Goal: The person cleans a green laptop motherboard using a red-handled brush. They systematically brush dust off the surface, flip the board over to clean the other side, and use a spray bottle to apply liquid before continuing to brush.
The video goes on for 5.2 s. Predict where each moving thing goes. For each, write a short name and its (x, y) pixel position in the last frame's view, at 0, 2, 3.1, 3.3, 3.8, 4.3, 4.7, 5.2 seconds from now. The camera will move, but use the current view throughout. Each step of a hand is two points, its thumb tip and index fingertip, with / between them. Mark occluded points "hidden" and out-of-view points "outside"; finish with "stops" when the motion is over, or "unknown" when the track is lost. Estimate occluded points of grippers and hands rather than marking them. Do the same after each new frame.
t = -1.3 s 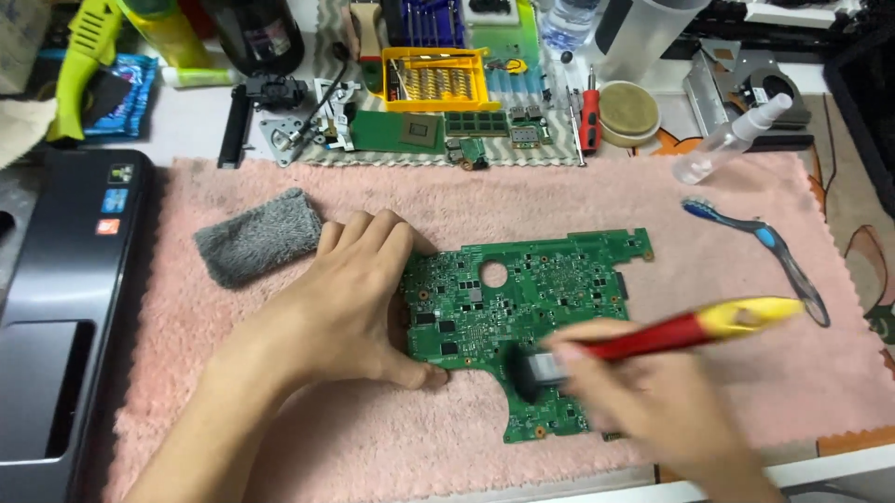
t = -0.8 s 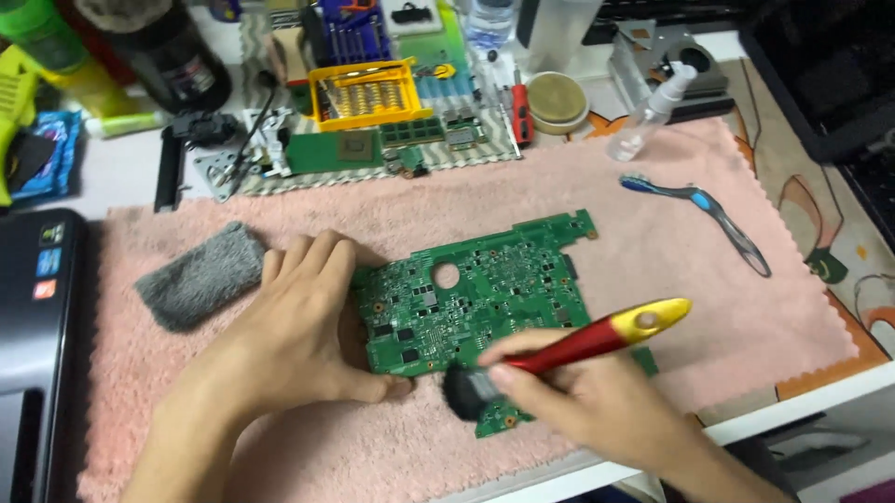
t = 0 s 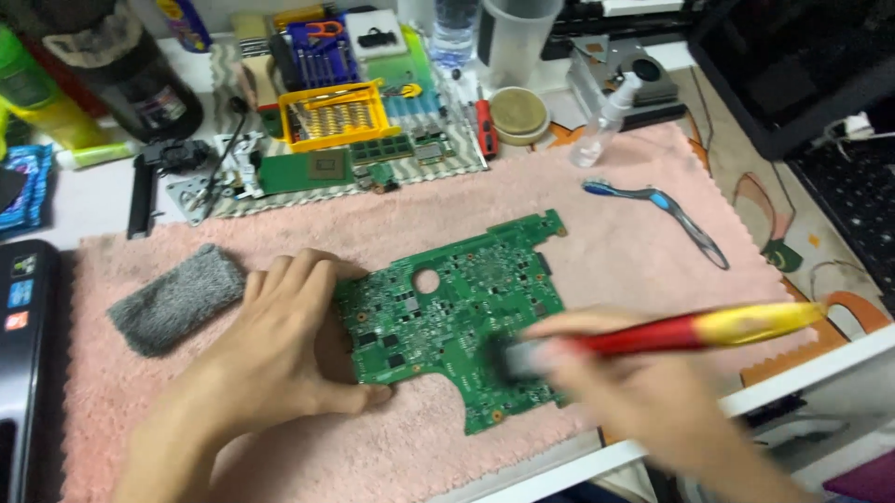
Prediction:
red and yellow handled brush: (650, 335) (766, 419) (536, 357) (650, 331) (532, 315) (491, 289) (439, 291) (638, 233)
left hand: (383, 404)/(359, 288) (472, 471)/(418, 252) (397, 404)/(346, 265) (399, 396)/(359, 266) (400, 392)/(363, 264) (400, 401)/(351, 261) (401, 403)/(337, 258) (401, 405)/(328, 248)
right hand: (551, 360)/(528, 343) (665, 461)/(645, 440) (464, 394)/(456, 390) (558, 369)/(554, 364) (472, 361)/(464, 355) (439, 335)/(433, 335) (369, 337)/(370, 342) (551, 276)/(551, 270)

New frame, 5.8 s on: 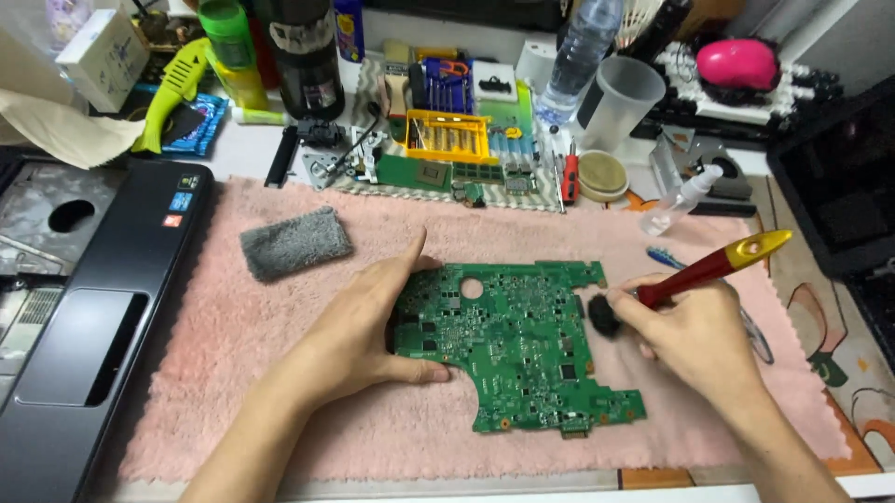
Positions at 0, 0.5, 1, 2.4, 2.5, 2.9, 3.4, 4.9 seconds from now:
green laptop motherboard: (503, 340) (503, 340) (503, 340) (455, 325) (442, 333) (436, 349) (421, 346) (506, 287)
red and yellow handled brush: (688, 278) (606, 255) (543, 239) (689, 318) stops
left hand: (443, 382)/(422, 231) (449, 384)/(417, 223) (446, 382)/(408, 217) (358, 395)/(317, 217) (351, 402)/(304, 226) (370, 418)/(302, 250) (357, 427)/(295, 254) (457, 371)/(437, 223)
right hand: (602, 291)/(604, 301) (534, 281)/(532, 294) (483, 264)/(497, 292) (599, 356)/(597, 284) (590, 351)/(590, 277) (574, 333)/(563, 270) (582, 293)/(575, 281) (586, 227)/(585, 221)

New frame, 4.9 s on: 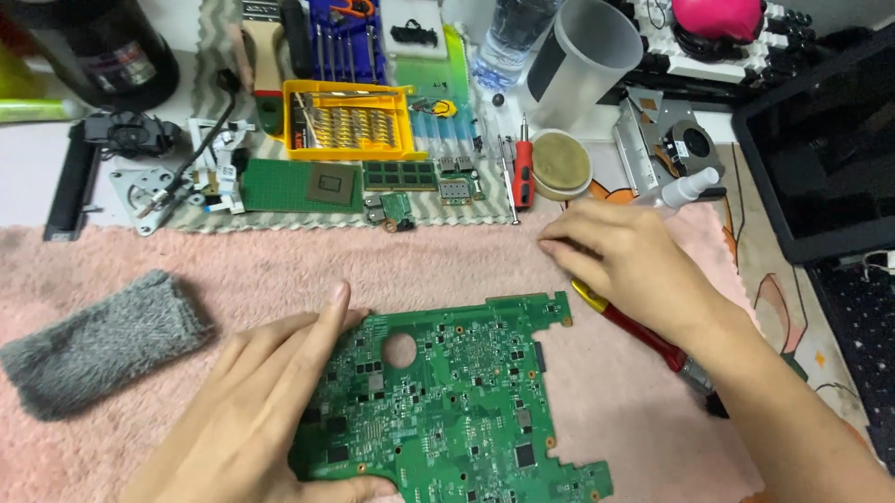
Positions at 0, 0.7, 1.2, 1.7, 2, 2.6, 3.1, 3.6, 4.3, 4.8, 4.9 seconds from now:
green laptop motherboard: (447, 405) (446, 400) (445, 394) (449, 382) (447, 382) (448, 393) (449, 397) (443, 399) (453, 401) (448, 401) (454, 406)
small clear spray bottle: (671, 196) (671, 196) (671, 196) (671, 196) (671, 196) (671, 196) (671, 196) (671, 196) (652, 189) (640, 153) (640, 153)
left hand: (390, 500)/(339, 289) (357, 495)/(340, 296) (361, 467)/(339, 294) (379, 425)/(340, 292) (372, 441)/(337, 295) (365, 448)/(335, 289) (361, 460)/(336, 291) (359, 450)/(329, 296) (372, 471)/(337, 293) (382, 490)/(337, 290) (390, 492)/(343, 291)
right hand: (546, 252)/(543, 240) (543, 250)/(539, 237) (556, 241)/(572, 241) (626, 11)/(620, 16) (592, 182)/(574, 180) (555, 268)/(559, 263) (541, 279)/(543, 266) (629, 30)/(650, 20) (639, 200)/(640, 177) (642, 218)/(620, 227) (648, 215)/(619, 211)

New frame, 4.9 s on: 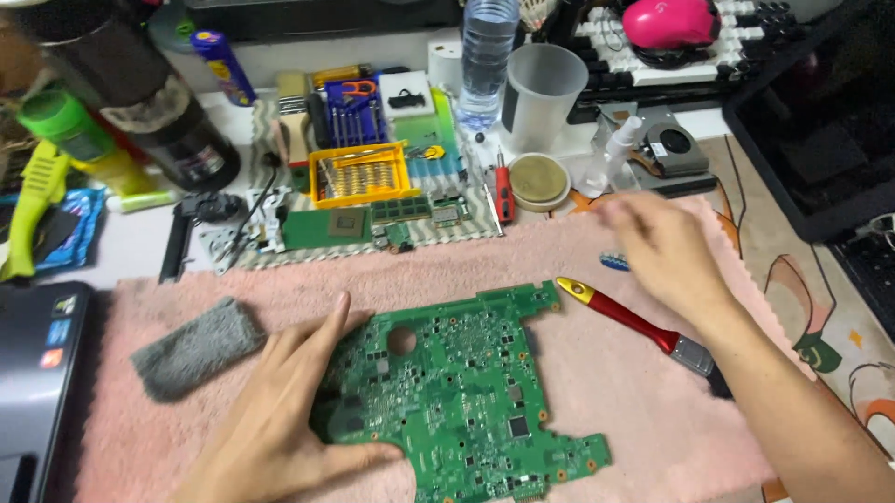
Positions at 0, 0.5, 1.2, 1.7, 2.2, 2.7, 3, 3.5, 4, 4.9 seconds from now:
green laptop motherboard: (445, 388) (448, 401) (497, 405) (496, 396) (486, 383) (438, 408) (427, 350) (470, 393) (448, 415) (450, 419)
left hand: (395, 460)/(343, 295) (386, 481)/(315, 299) (350, 480)/(302, 347) (316, 438)/(331, 382) (294, 428)/(298, 384) (286, 394)/(327, 377) (271, 375)/(298, 315) (289, 501)/(320, 498) outside/(331, 490) outside/(331, 399)
right hand: (609, 212)/(591, 213) (584, 365)/(540, 354) (621, 403)/(623, 392) (623, 392)/(620, 379) (613, 404)/(607, 372) (566, 387)/(539, 344) (614, 266)/(564, 259) (680, 306)/(646, 310) (614, 456)/(602, 423) (607, 348)/(612, 308)

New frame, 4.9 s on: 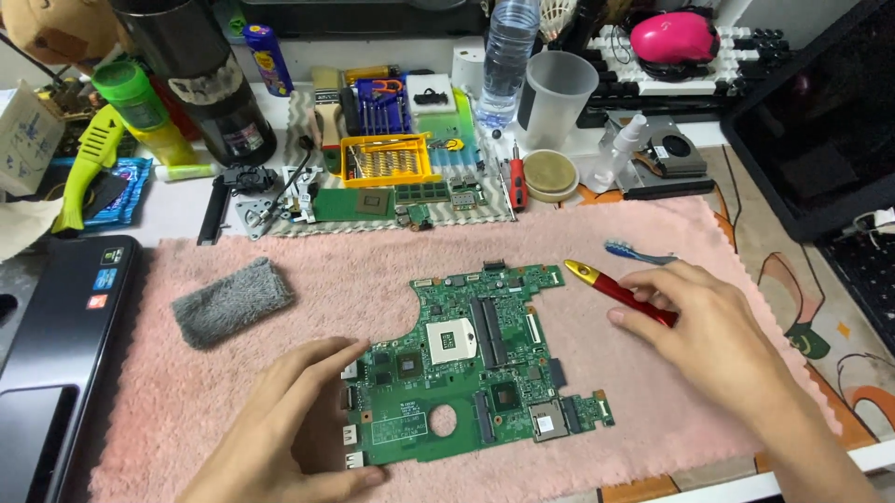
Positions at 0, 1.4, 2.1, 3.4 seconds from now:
green laptop motherboard: (468, 370) (447, 345) stops
red and yellow handled brush: (646, 306) (646, 306) (658, 206) (603, 219)
left hand: (381, 479)/(361, 344) (294, 350)/(347, 308) (477, 460)/(465, 283) (472, 365)/(469, 285)
right hand: (615, 319)/(620, 283) (593, 389)/(585, 349) (596, 246)/(604, 238) (531, 237)/(529, 252)

